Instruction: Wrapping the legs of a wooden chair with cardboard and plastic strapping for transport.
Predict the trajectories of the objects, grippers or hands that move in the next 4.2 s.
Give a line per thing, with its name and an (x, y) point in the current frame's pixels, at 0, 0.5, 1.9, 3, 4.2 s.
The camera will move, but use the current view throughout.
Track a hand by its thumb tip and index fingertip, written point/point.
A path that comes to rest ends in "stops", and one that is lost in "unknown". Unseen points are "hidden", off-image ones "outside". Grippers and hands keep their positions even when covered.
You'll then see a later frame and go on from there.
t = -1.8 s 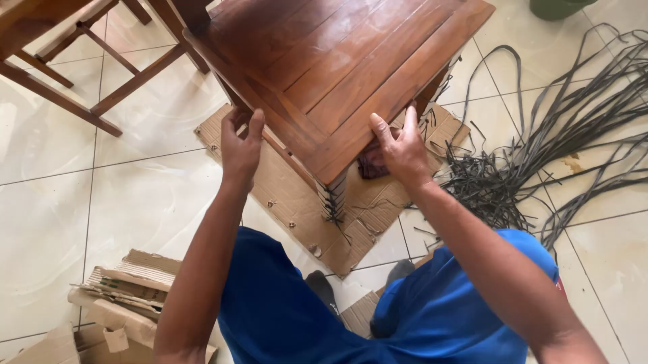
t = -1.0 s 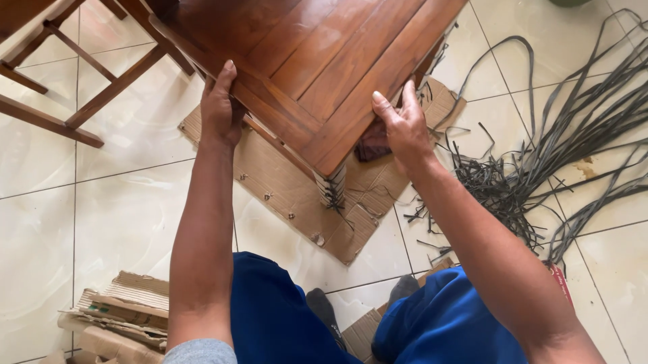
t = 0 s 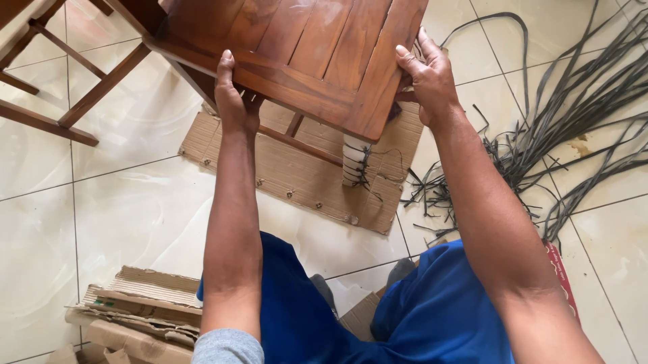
wooden chair with slatted seat: (289, 51) (275, 56) (287, 62) (280, 60) (296, 72)
left hand: (224, 58)/(244, 52) (238, 89)/(243, 83) (396, 182)/(396, 181) (215, 125)/(233, 119) (258, 128)/(267, 127)
right hand: (401, 51)/(413, 26) (407, 43)/(410, 27) (411, 180)/(403, 183) (423, 118)/(430, 96) (436, 124)/(423, 122)

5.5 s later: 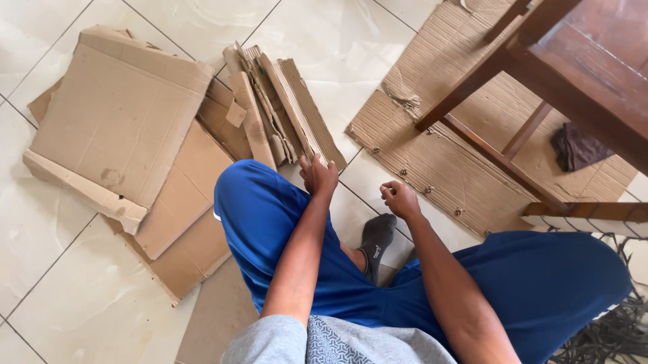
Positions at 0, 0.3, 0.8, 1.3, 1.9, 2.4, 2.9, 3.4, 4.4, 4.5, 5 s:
corrugated cardboard strip: (304, 113) (320, 114) (331, 103) stops
narrow folded cardboard strip: (271, 109) (271, 109) (270, 111) (272, 108) (271, 103) (280, 102) (361, 151) (470, 235) (478, 151) (477, 149) (504, 153)
left hand: (331, 163)/(319, 156) (338, 166)/(334, 155) (308, 159)/(294, 153) (304, 165)/(289, 155) (293, 153)/(283, 156) (302, 150)/(291, 150) (378, 188)/(372, 181) (458, 284)/(464, 273) (433, 117)/(433, 127) (433, 117)/(433, 125) (486, 145)/(493, 138)
right hand: (381, 190)/(382, 190) (382, 193)/(382, 192) (379, 197)/(379, 196) (388, 202)/(388, 200) (388, 199)/(389, 199) (389, 201)/(390, 199) (404, 184)/(399, 183) (496, 196)/(468, 180) (539, 189)/(542, 187) (543, 182)/(543, 177) (543, 181)/(548, 169)

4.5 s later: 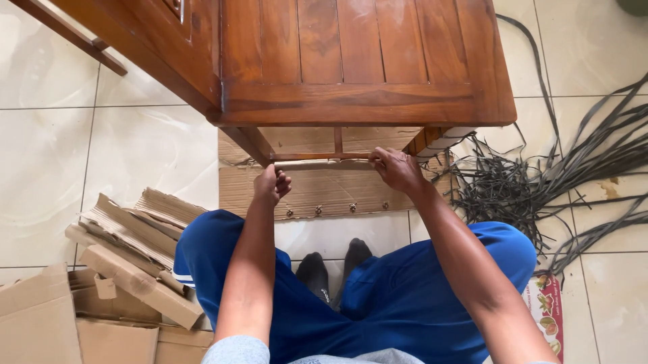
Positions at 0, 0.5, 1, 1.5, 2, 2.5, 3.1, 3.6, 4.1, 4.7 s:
narrow folded cardboard strip: (326, 163) (342, 157) (343, 160) (347, 161) (346, 162) (342, 162) (353, 158) stops
left hand: (274, 166)/(280, 172) (315, 168)/(314, 161) (328, 166)/(330, 154) (327, 166)/(328, 158) (328, 166)/(328, 160) (368, 172)/(375, 143) (412, 210)/(416, 206) (415, 216)/(417, 213) stops
right hand: (374, 164)/(372, 160) (375, 162)/(371, 152) (374, 163)/(371, 152) (374, 168)/(374, 149) (375, 180)/(378, 151) (392, 198)/(397, 176) (407, 218)/(409, 205) (419, 225)/(425, 215) (449, 222)/(457, 213) (447, 224)/(452, 214)

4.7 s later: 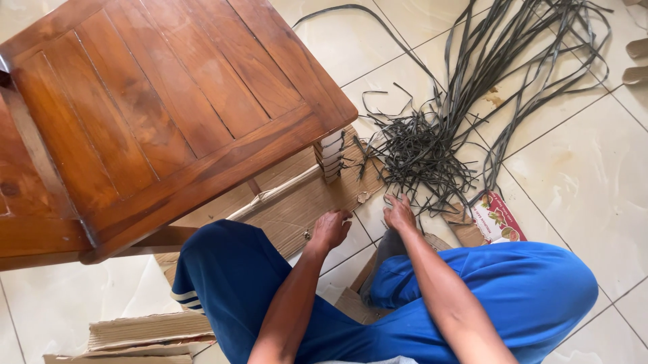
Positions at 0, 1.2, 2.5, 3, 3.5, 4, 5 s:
short black plastic strap: (397, 192) (353, 208) (342, 216) (349, 218) (356, 214) (346, 209) (335, 207)
short black plastic strap: hidden hidden (332, 240) (338, 229) (328, 265) stops
left hand: (348, 224)/(350, 218) (348, 208)/(349, 214) (337, 215)/(340, 210) (331, 215)/(334, 213) (333, 219)/(335, 202) (335, 211)/(337, 210) (301, 199)/(302, 199)
right hand: (385, 209)/(386, 196) (349, 214)/(350, 208) (345, 222)/(343, 211) (360, 215)/(363, 215) (359, 208)/(361, 210) (349, 213)/(352, 213) (369, 217)/(373, 218)

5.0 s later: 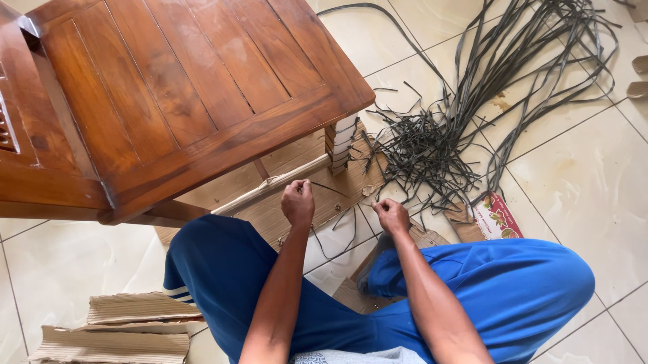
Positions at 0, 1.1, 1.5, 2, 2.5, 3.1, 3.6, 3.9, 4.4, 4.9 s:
short black plastic strap: (339, 194) (349, 194) (349, 199) (341, 196) (330, 174) (316, 178) (315, 185) (321, 182) (315, 161) (309, 167)
left hand: (307, 184)/(308, 184) (324, 182)/(322, 172) (308, 179)/(306, 155) (307, 173)/(303, 164) (312, 171)/(304, 161) (304, 159)/(299, 170) (308, 157)/(300, 162) (308, 159)/(297, 163) (299, 167)/(305, 159) (300, 175)/(313, 167)
right hand: (371, 206)/(375, 208) (357, 198)/(358, 201) (356, 203)/(358, 206) (347, 201)/(349, 204) (334, 177)/(335, 183) (315, 164)/(319, 171) (315, 168)/(318, 173) (321, 170)/(318, 173) (317, 158)/(312, 163) (315, 155)/(310, 162)

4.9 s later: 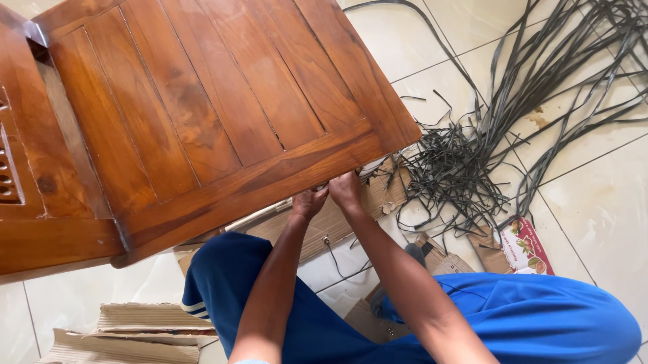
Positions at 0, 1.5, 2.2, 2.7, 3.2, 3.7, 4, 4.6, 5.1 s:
left hand: (318, 190)/(332, 183) (330, 190)/(329, 185) (321, 188)/(336, 179) (343, 187)/(330, 194) (340, 190)/(334, 190) (321, 192)/(332, 187) (331, 187)/(334, 188) (342, 187)/(334, 191) (342, 184)/(332, 188)
right hand: (339, 177)/(332, 184) (338, 197)/(338, 193) (337, 200)/(336, 201) (338, 203)/(340, 201) (330, 199)/(331, 199) (338, 193)/(338, 192) (338, 191)/(342, 188) stops

